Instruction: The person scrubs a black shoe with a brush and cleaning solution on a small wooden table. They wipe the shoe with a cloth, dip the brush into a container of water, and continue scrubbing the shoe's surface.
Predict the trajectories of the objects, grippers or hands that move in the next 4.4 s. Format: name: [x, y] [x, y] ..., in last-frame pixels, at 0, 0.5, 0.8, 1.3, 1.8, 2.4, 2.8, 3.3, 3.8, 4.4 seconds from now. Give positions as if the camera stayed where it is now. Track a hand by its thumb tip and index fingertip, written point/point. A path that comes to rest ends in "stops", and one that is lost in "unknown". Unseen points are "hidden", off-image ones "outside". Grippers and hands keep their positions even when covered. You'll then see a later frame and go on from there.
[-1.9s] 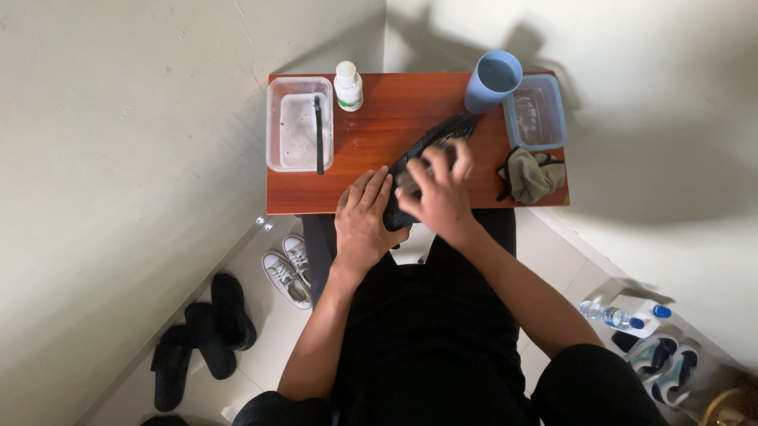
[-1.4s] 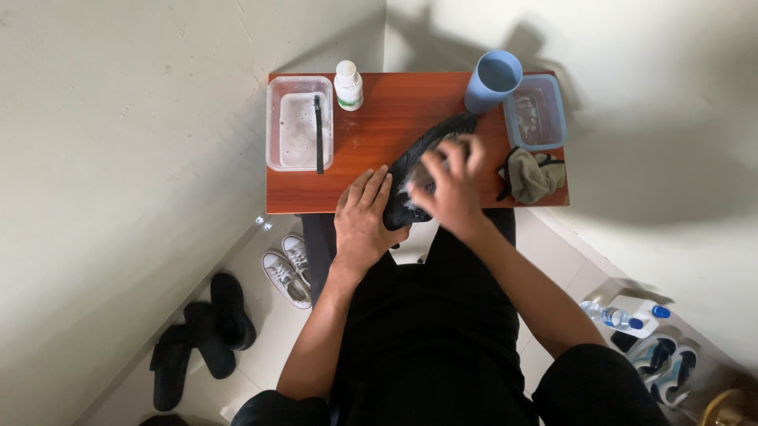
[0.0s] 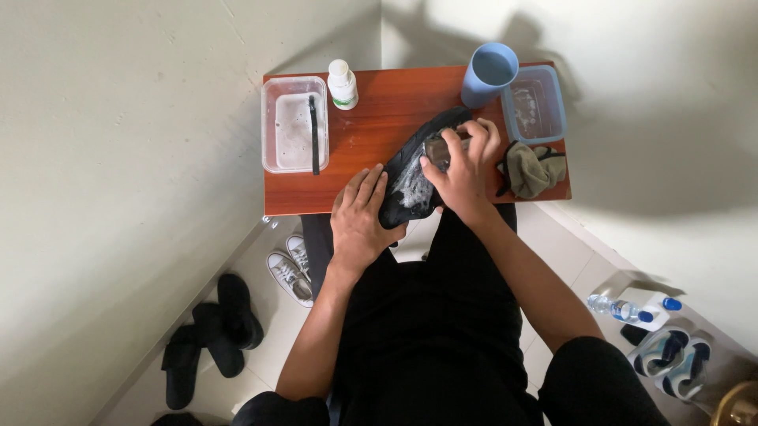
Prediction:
wooden scrub brush: [449, 146] [441, 148] [418, 177] [412, 179] [424, 164] [441, 163] [442, 177] [440, 165] [435, 142] [425, 166]
right hand: [420, 156]/[441, 135] [414, 159]/[433, 135] [388, 200]/[397, 175] [382, 202]/[392, 177] [396, 177]/[410, 157] [408, 177]/[428, 153] [413, 187]/[429, 165] [412, 177]/[429, 154] [410, 157]/[421, 135] [397, 179]/[409, 159]

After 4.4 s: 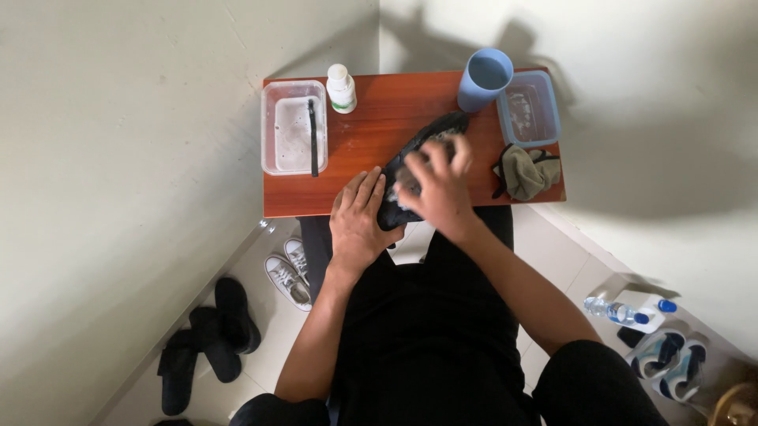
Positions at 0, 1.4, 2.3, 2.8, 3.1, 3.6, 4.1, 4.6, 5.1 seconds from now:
wooden scrub brush: [423, 169] [433, 211] [425, 214] [424, 205] [417, 195] [399, 193] [412, 177] [424, 195] [447, 157]
right hand: [395, 182]/[407, 162] [412, 239]/[421, 202] [403, 242]/[412, 209] [400, 229]/[408, 197] [389, 213]/[403, 185] [377, 216]/[383, 191] [390, 197]/[399, 171] [395, 213]/[410, 186] [416, 169]/[435, 149]

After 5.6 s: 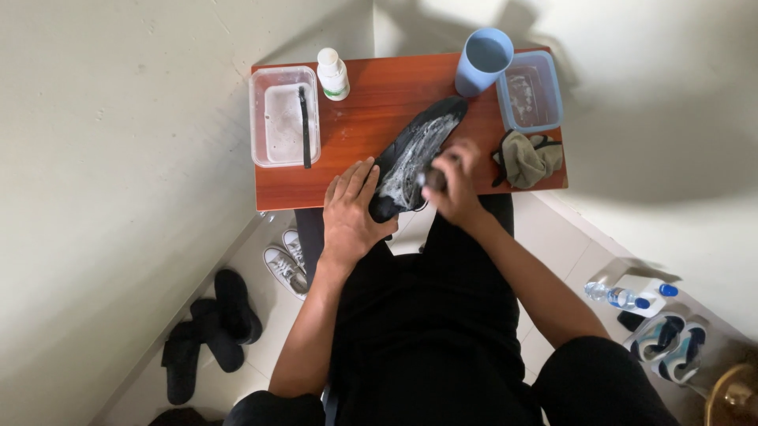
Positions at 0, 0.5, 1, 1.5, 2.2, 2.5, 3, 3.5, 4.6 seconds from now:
wooden scrub brush: [444, 174] [430, 209] [421, 182] [421, 150] [441, 150] [461, 149] [440, 186] [426, 204] [442, 176]
right hand: [417, 188]/[432, 160] [408, 230]/[419, 196] [390, 202]/[403, 171] [394, 167]/[405, 143] [409, 161]/[427, 139] [437, 158]/[453, 140] [418, 191]/[432, 176] [404, 214]/[419, 190] [424, 182]/[442, 167]

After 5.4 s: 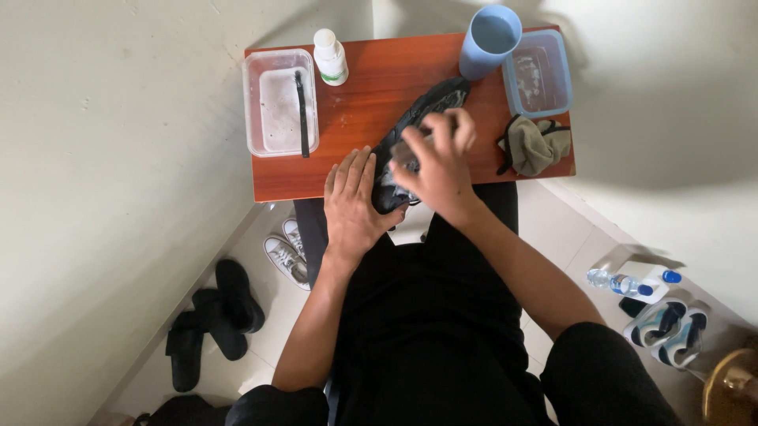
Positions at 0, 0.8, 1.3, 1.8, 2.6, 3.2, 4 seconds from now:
wooden scrub brush: [419, 146] [436, 151] [426, 176] [428, 160] [419, 151] [459, 131] [406, 173]
right hand: [390, 158]/[404, 137] [409, 167]/[424, 142] [396, 201]/[412, 167] [398, 178]/[414, 150] [391, 172]/[400, 148] [440, 132]/[455, 117] [382, 189]/[374, 157]

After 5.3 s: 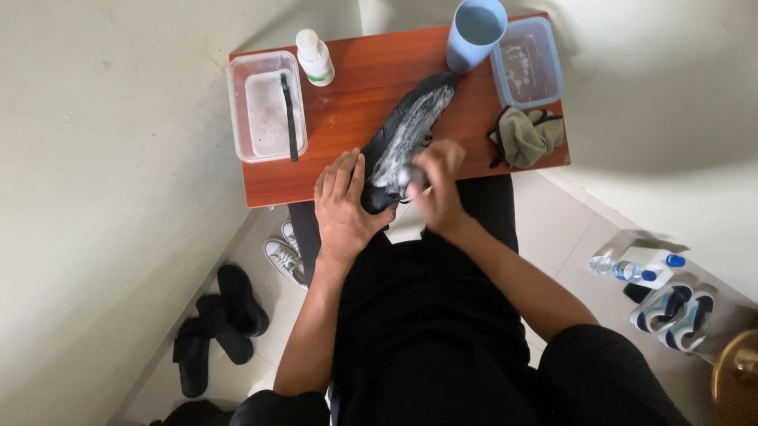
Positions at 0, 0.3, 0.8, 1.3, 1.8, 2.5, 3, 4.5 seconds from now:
wooden scrub brush: [424, 174] [435, 161] [411, 185] [394, 173] [390, 172] [423, 126] [429, 125] [426, 189]
right hand: [402, 183]/[412, 162] [413, 168]/[424, 152] [384, 199]/[402, 173] [369, 192]/[367, 167] [366, 196]/[356, 167] [398, 140]/[407, 108] [402, 138]/[413, 108] [412, 200]/[418, 180]

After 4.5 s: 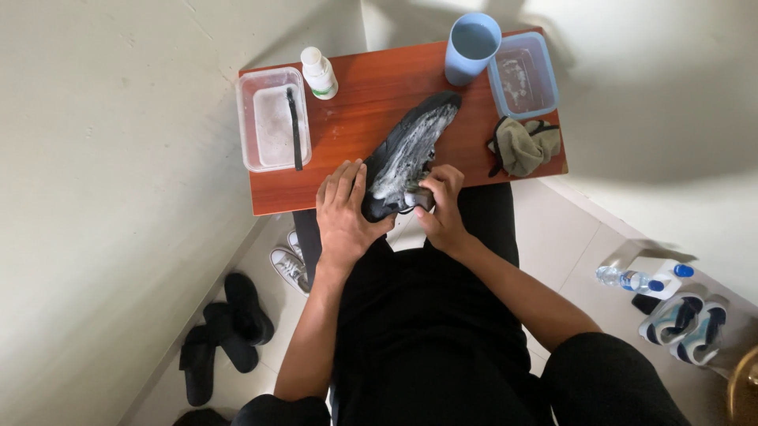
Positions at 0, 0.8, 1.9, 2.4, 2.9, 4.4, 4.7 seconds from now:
wooden scrub brush: [426, 196] [417, 152] [441, 148] [431, 173] [436, 171] [415, 151] [414, 160]
right hand: [412, 207]/[418, 188] [390, 165]/[394, 135] [422, 150]/[434, 136] [407, 180]/[421, 161] [419, 174]/[428, 158] [390, 159]/[399, 140] [385, 168]/[397, 150]

